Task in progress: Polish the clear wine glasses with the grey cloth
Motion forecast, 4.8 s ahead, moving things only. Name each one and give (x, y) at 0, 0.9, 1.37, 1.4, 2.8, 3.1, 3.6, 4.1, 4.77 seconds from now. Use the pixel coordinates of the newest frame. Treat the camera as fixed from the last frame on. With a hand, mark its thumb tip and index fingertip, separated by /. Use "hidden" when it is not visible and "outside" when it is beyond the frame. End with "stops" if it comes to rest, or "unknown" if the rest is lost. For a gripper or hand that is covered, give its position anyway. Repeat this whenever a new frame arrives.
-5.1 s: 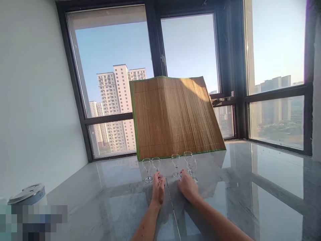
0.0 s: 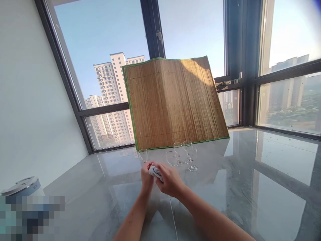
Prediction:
grey cloth: (155, 172) (167, 170) (171, 165) (171, 165) (168, 160) (165, 167) (187, 151) (207, 151) (207, 151)
clear wine glass: (143, 159) (144, 160) (146, 161) (146, 161) (154, 164) (157, 169) (157, 164) (171, 176) (185, 170)
left hand: (153, 165)/(154, 166) (149, 165)/(145, 161) (151, 165)/(148, 162) (151, 165)/(148, 162) (152, 169)/(153, 164) (152, 170)/(157, 165) (158, 168)/(158, 165) (178, 176)/(173, 174) (189, 175)/(184, 170)
right hand: (159, 177)/(152, 168) (167, 170)/(164, 163) (170, 167)/(168, 160) (171, 167)/(168, 160) (167, 163)/(166, 156) (167, 171)/(162, 158) (184, 150)/(187, 142) (206, 152)/(206, 146) (208, 152)/(207, 146)

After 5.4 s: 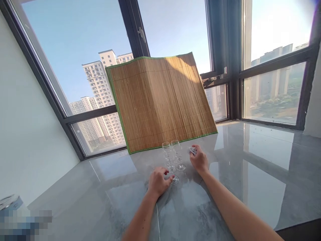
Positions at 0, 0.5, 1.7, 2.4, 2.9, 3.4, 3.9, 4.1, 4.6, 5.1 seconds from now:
grey cloth: (193, 151) (193, 150) (191, 152) (192, 152) (188, 161) (183, 169) (159, 175) (152, 173) (164, 167) (165, 168)
clear wine glass: (180, 157) (180, 157) (180, 157) (180, 157) (180, 157) (178, 160) (155, 165) (145, 164) (138, 163) (138, 163)
clear wine glass: (169, 159) (169, 159) (169, 159) (169, 161) (141, 175) (136, 171) stops
clear wine glass: (173, 170) (173, 169) (137, 164) stops
left hand: (173, 176)/(170, 174) (174, 173)/(174, 175) (139, 171)/(139, 174) (174, 167)/(172, 166) (142, 182)/(142, 182) (139, 180)/(139, 178) (138, 179)/(140, 176) stops
right hand: (193, 152)/(192, 147) (192, 153)/(192, 147) (191, 154)/(190, 149) (191, 153)/(190, 149) (189, 160)/(185, 158) (183, 167)/(179, 165) (158, 172)/(159, 173) (151, 170)/(150, 171) (162, 166)/(162, 164) (165, 167)/(163, 166)

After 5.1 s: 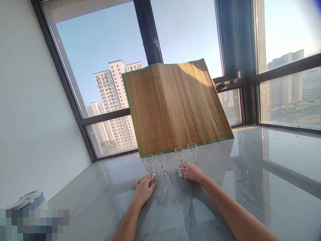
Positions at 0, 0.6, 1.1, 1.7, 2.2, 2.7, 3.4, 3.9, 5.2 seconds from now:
grey cloth: (183, 173) (170, 187) (184, 176) (196, 171) (189, 193) (168, 207) (178, 187) (182, 175) (192, 162)
clear wine glass: (193, 155) (193, 155) (193, 155) (191, 156) (176, 177) (159, 188) (153, 189) (153, 188) (184, 166)
clear wine glass: (180, 159) (165, 173) (163, 174) stops
left hand: (155, 183)/(155, 178) (155, 183)/(156, 178) (155, 183)/(155, 179) (155, 183)/(154, 180) (141, 181)/(140, 190) (157, 186)/(151, 189) (152, 184)/(149, 188) (158, 197)/(150, 196) (186, 174)/(189, 178)
right hand: (182, 171)/(179, 171) (170, 186)/(164, 183) (182, 175)/(178, 174) (195, 169)/(189, 166) (189, 193)/(176, 188) (168, 209)/(155, 203) (180, 189)/(172, 186) (184, 176)/(180, 174) (190, 165)/(190, 154)

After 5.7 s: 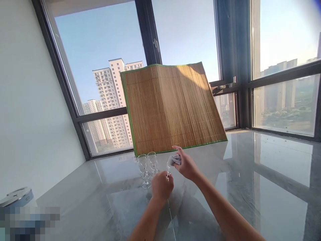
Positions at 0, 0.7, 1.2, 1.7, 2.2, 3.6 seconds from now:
grey cloth: (175, 160) (189, 162) (180, 176) (174, 166) (182, 161) (196, 166)
clear wine glass: (170, 168) (175, 167) (172, 164) (169, 164) (179, 162) (188, 159)
left hand: (169, 174)/(169, 180) (172, 174)/(172, 180) (170, 170)/(167, 162) (169, 167)/(169, 162) (163, 169)/(167, 178) (162, 169)/(162, 171)
right hand: (175, 164)/(172, 148) (186, 161)/(179, 149) (174, 173)/(169, 163) (168, 169)/(170, 158) (178, 164)/(181, 154) (193, 164)/(200, 158)

